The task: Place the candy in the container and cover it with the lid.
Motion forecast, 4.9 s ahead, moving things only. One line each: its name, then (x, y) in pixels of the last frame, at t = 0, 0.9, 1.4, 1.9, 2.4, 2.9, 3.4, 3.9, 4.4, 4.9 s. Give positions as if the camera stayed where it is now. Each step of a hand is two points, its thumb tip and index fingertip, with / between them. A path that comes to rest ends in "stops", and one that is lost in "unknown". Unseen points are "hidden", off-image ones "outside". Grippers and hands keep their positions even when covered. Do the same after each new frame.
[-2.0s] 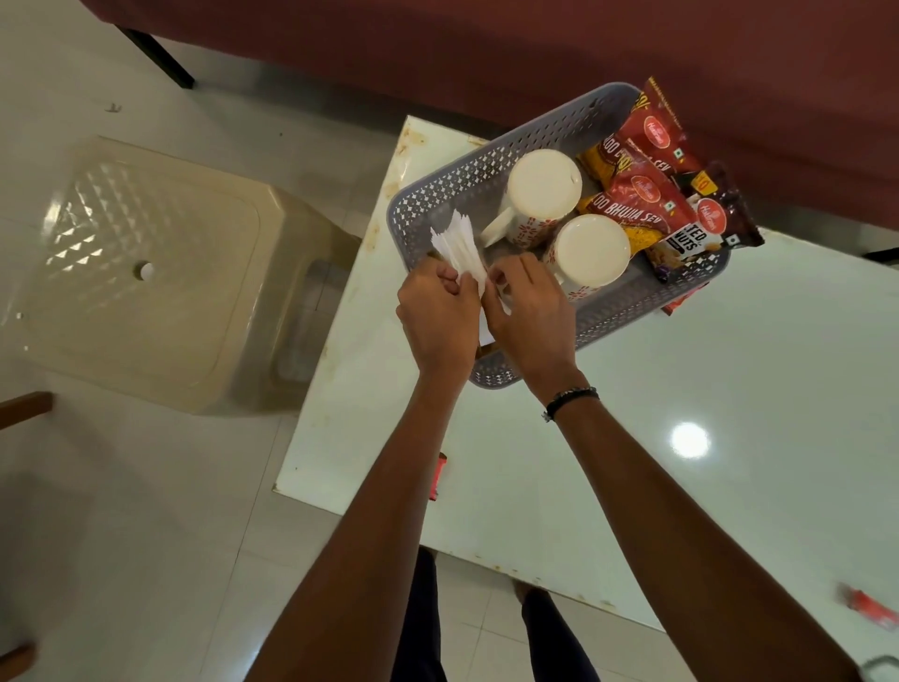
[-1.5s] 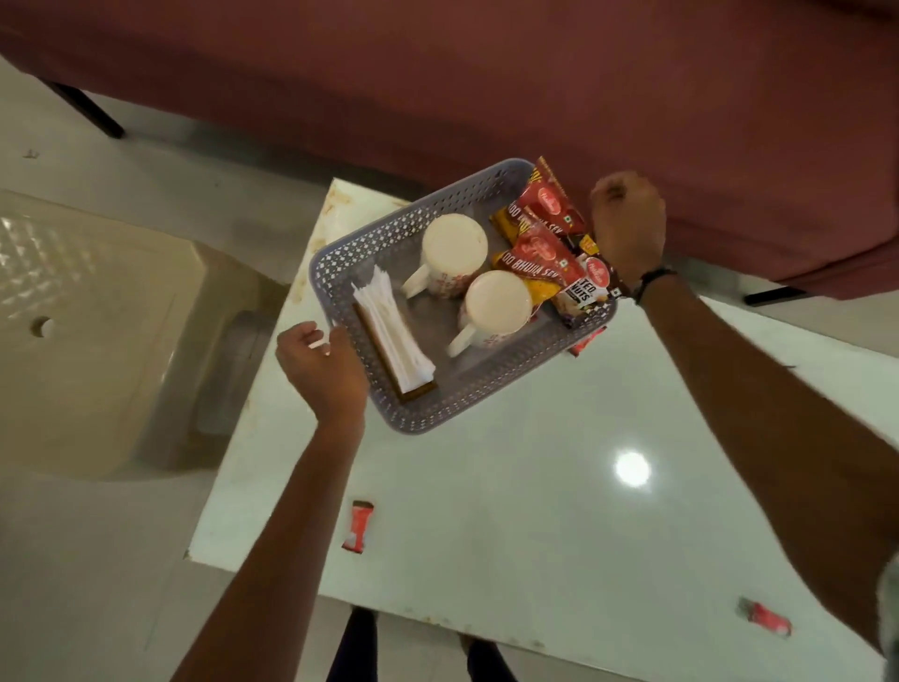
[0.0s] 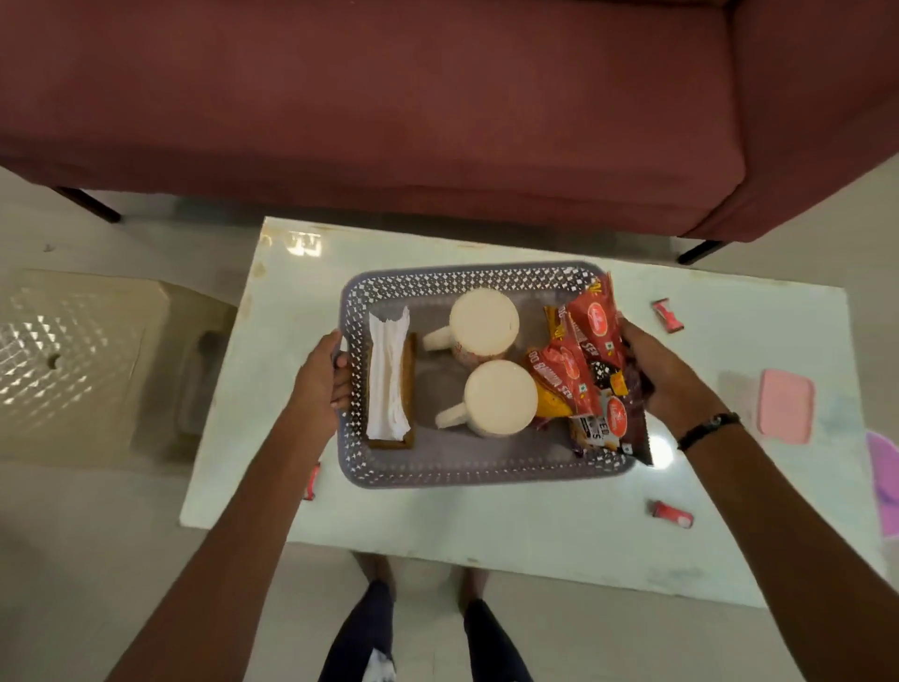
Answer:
grey perforated plastic tray: (485, 375) (534, 420) (526, 415) (525, 408) stops
clear plastic container: (751, 404) (751, 404) (751, 404) (751, 404) (751, 404) (751, 404) (734, 393) (694, 428) (696, 433) (707, 437)
pink container lid: (785, 406) (785, 406) (785, 406) (785, 406) (785, 406) (785, 406) (785, 397) (751, 427) (753, 440) (769, 445)
left hand: (340, 331)/(340, 363) (428, 366)/(424, 397) (421, 360)/(414, 391) (421, 354)/(413, 385) (424, 355)/(403, 366) (570, 372)/(563, 355) (744, 412)/(741, 405) (750, 394)/(744, 408) (777, 411)/(726, 414) (755, 411)/(728, 425)
right hand: (605, 313)/(577, 339) (644, 386)/(613, 406) (638, 380)/(608, 401) (635, 371)/(613, 392) (646, 371)/(639, 398) (714, 399)/(732, 392) (755, 404)/(813, 383) (738, 434)/(772, 404) (749, 448)/(750, 412) (765, 459)/(753, 421)

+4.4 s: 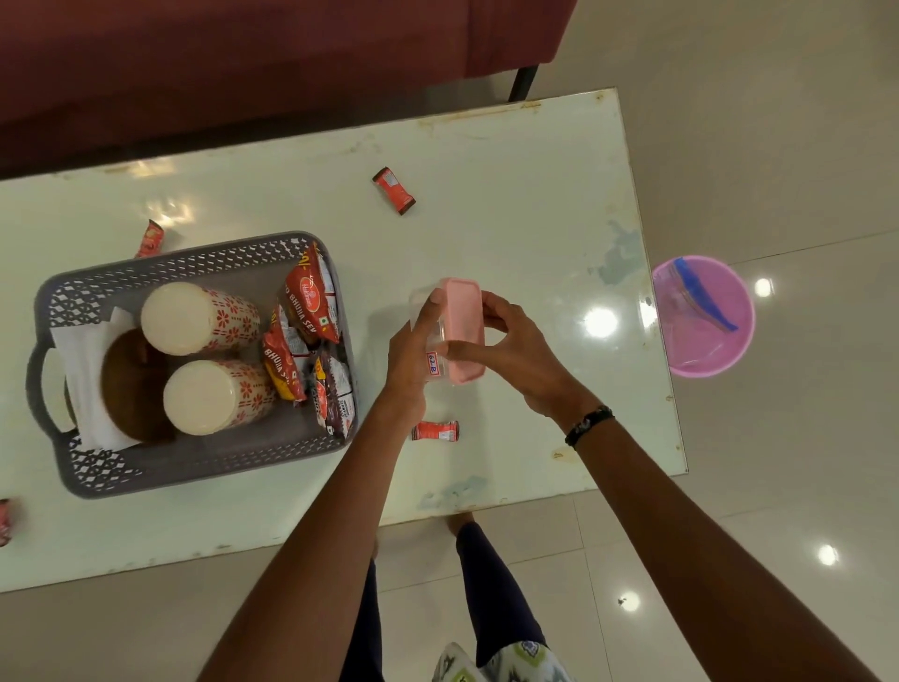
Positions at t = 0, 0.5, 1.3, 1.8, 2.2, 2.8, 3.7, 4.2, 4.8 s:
clear plastic container: (433, 333) (443, 335) (432, 305) stops
pink container lid: (462, 329) (481, 329) (492, 295) (516, 301) (506, 297) stops
red wrapped candy: (435, 430) (435, 430) (435, 430) (435, 430) (435, 430) (436, 428) (428, 181) (429, 207) (449, 290)
red wrapped candy: (393, 190) (393, 190) (393, 190) (393, 190) (393, 190) (393, 190) (393, 190) (385, 223) (419, 311)
left hand: (447, 291)/(451, 302) (437, 296)/(453, 315) (409, 319)/(400, 294) (430, 340)/(414, 302) (431, 343)/(419, 305) (397, 445)/(393, 411) (392, 315)/(378, 285) (385, 265)/(372, 251) (402, 306)/(400, 294)
right hand: (439, 345)/(462, 294) (471, 350)/(461, 305) (482, 304)/(474, 292) (526, 303)/(521, 292) (526, 302)/(533, 279) (434, 436)/(433, 414) (408, 197)/(416, 186) (386, 226)/(401, 236) (453, 300)/(460, 268)

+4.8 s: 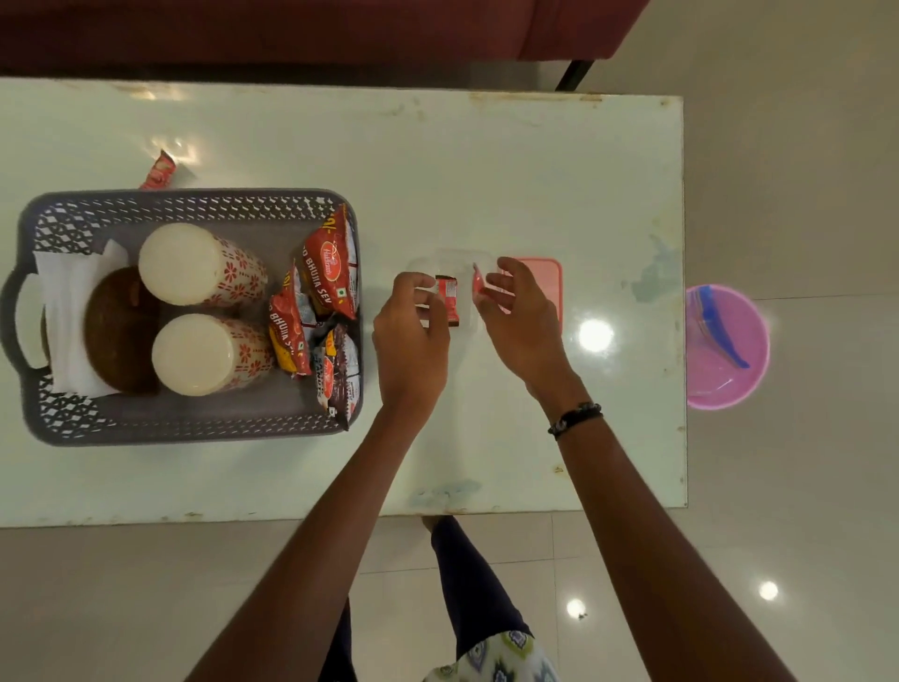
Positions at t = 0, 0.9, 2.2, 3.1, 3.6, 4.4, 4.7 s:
pink container lid: (539, 291) (539, 291) (539, 291) (539, 291) (539, 291) (515, 278) (486, 289)
red wrapped candy: (159, 172) (120, 175) outside (386, 312) (473, 302) (455, 300) (455, 300)
red wrapped candy: outside outside outside (373, 328) (442, 303) stops
left hand: (430, 291)/(429, 278) (9, 262)/(11, 244) outside (380, 330)/(380, 302) (432, 324)/(431, 283) (431, 337)/(423, 280) (440, 310)/(429, 285)
right hand: (485, 294)/(496, 261) (140, 168)/(101, 155) outside (400, 323)/(382, 328) (482, 301)/(472, 300) (513, 302)/(526, 253) (446, 288)/(491, 254)

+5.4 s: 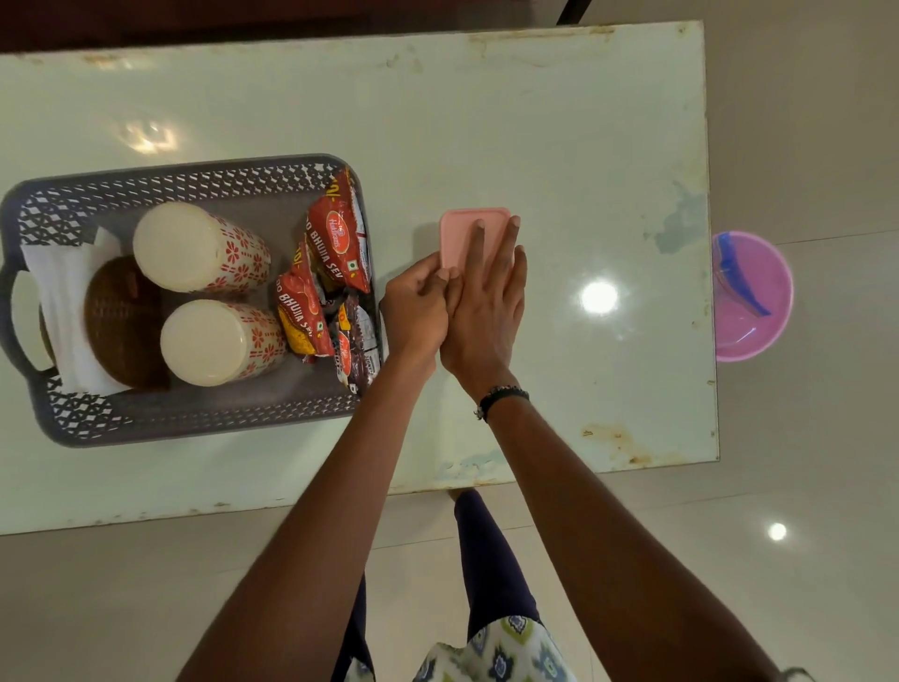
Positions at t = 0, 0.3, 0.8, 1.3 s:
pink container lid: (475, 253) (477, 255) (471, 261) (416, 286)
left hand: (446, 270)/(449, 251) (443, 270)/(450, 251) (456, 317)/(467, 257) (447, 354)/(417, 309)
right hand: (451, 271)/(486, 226) (442, 292)/(483, 226) (502, 285)/(505, 277) (446, 312)/(453, 278)

